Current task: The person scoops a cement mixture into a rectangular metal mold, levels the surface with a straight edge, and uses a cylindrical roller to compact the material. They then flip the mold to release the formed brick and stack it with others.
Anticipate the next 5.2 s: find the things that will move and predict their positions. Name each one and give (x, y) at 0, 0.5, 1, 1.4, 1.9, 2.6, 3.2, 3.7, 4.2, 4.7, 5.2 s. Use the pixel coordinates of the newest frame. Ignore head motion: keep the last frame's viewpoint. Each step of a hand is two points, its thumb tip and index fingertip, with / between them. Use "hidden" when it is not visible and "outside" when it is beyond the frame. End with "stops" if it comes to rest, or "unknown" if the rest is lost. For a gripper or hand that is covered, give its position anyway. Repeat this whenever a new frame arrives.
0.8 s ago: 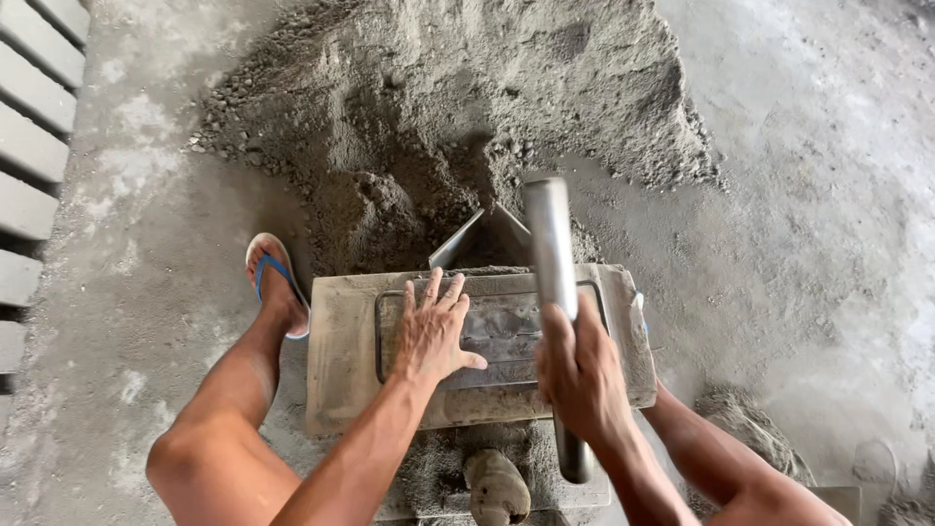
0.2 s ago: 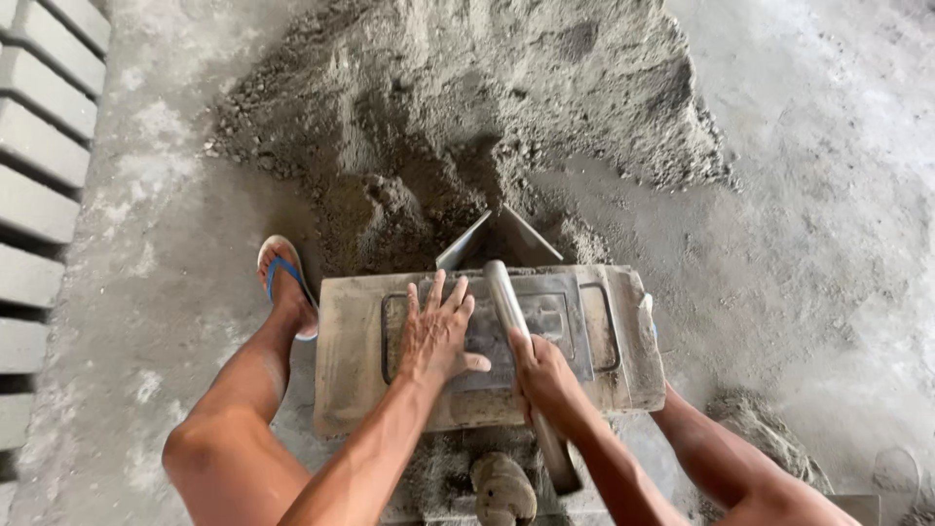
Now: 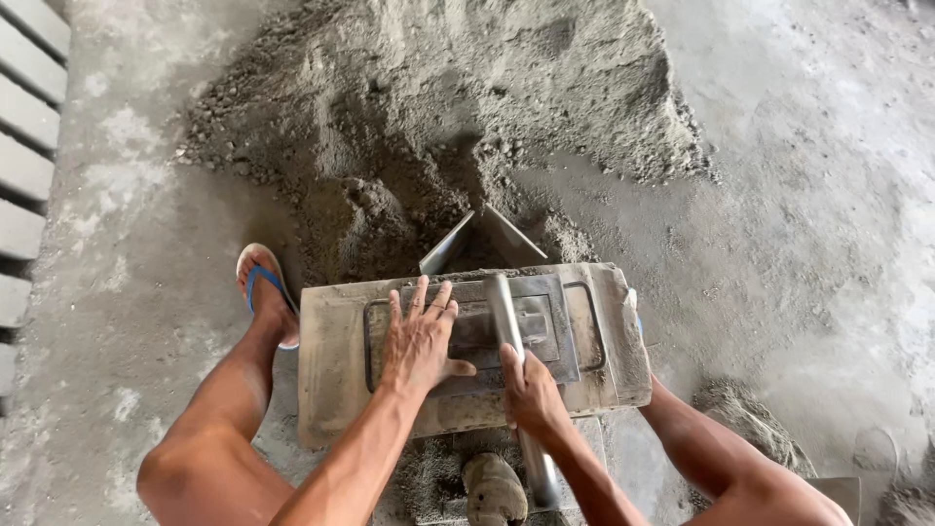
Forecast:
steel cylindrical roller: (520, 387) (562, 327) (528, 367) (511, 394) (636, 352) (620, 325) stops
rectangular metal mold with handles: (482, 336) (482, 336) (482, 336) (482, 336) (488, 341) (486, 336) (526, 523) (501, 480) (494, 457) stops
metal press plate with grip: (482, 329) (482, 329) (482, 329) (482, 329) (482, 329) (489, 332) outside outside (539, 523) (529, 519) (400, 389)
left hand: (483, 385)/(453, 309) (480, 383)/(452, 304) (477, 385)/(450, 307) (484, 385)/(450, 307) (387, 298)/(382, 305) (386, 295)/(386, 312) (408, 474)/(404, 504) (406, 477)/(409, 464) (542, 522)/(520, 508) outside/(552, 517) (418, 394)/(378, 379)
right hand: (513, 359)/(508, 378) (555, 330)/(535, 340) (515, 364)/(510, 380) (507, 370)/(500, 391) (621, 328)/(631, 345) (580, 299)/(574, 298) (650, 452)/(637, 482) (588, 458)/(592, 463) outside/(625, 491) outside/(622, 520) (498, 404)/(484, 396)

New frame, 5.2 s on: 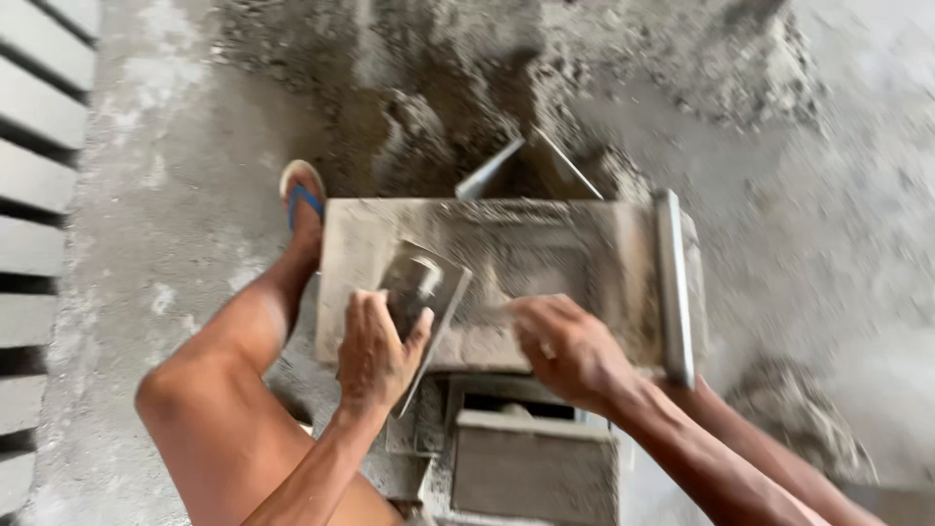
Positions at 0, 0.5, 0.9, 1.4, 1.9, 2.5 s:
metal press plate with grip: (415, 319) (314, 264) (276, 249) (346, 271) stops
formed cement brick: (533, 470) (533, 470) (533, 470) (533, 470) (533, 474) (549, 361)
left hand: (432, 326)/(390, 303) (321, 243)/(281, 244) (289, 230)/(245, 232) (360, 260)/(317, 254) (417, 401)/(456, 422) (425, 299)/(469, 304)
right hand: (521, 347)/(506, 336) (386, 219)/(366, 179) (364, 272)/(349, 242) (441, 249)/(433, 213) (662, 479)/(631, 459) (639, 342)/(628, 356)

